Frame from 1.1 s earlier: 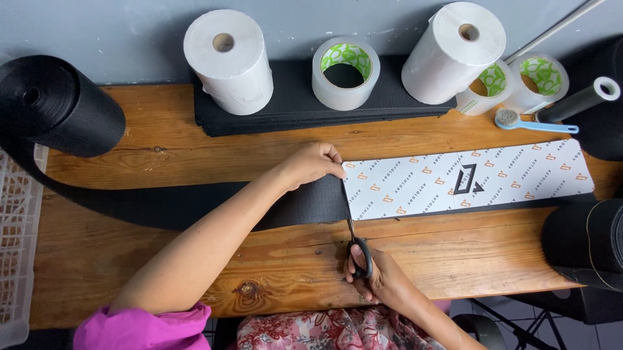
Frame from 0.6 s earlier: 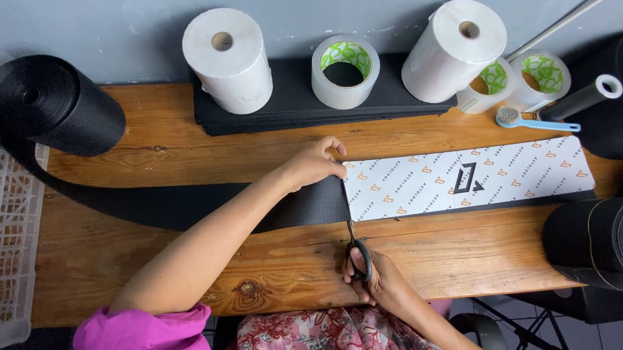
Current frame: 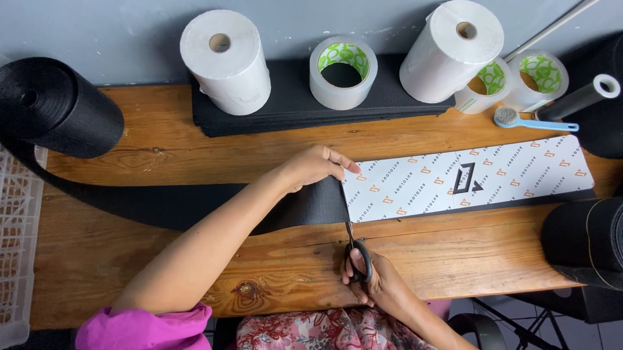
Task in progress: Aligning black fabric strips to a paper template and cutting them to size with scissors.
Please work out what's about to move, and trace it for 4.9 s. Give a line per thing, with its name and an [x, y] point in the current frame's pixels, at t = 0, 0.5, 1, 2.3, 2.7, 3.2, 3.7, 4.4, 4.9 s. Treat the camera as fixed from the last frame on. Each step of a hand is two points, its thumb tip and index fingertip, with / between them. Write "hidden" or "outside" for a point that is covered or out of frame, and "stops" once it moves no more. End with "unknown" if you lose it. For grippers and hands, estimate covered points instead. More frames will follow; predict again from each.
black-handled scissors: [354, 247] [354, 247] [356, 246] [356, 246] [354, 236] stops
right hand: [355, 249]/[349, 275] [356, 250]/[350, 276] [359, 249]/[351, 276] [358, 251]/[351, 275] [359, 239]/[349, 266] stops

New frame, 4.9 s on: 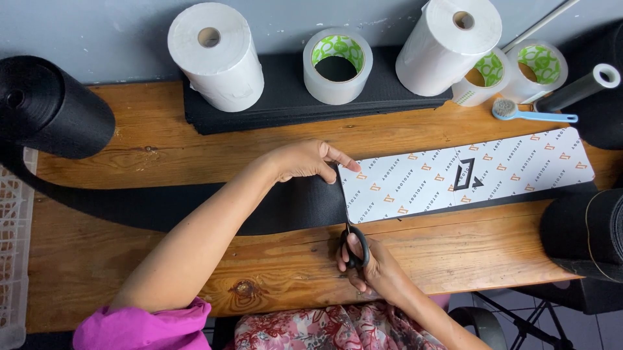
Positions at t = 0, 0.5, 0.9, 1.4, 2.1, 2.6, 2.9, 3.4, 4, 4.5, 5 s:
black-handled scissors: [349, 229] [350, 227] [349, 226] [349, 227] [349, 226] [349, 223] [349, 224] [349, 225] [348, 223] [349, 221] [351, 217]
left hand: [332, 182]/[359, 171] [331, 183]/[359, 171] [332, 184]/[359, 172] [331, 184]/[360, 173] [330, 185]/[360, 173] [330, 186]/[360, 174] [331, 187]/[360, 175] [332, 186]/[355, 161] [336, 173]/[332, 178] stops
right hand: [354, 235]/[346, 261] [352, 230]/[346, 256] [351, 233]/[347, 258] [350, 235]/[347, 259] [352, 235]/[346, 259] [354, 231]/[346, 255] [353, 232]/[347, 256] [351, 233]/[347, 257] [350, 233]/[347, 257] [351, 229]/[346, 255] [354, 222]/[347, 249]

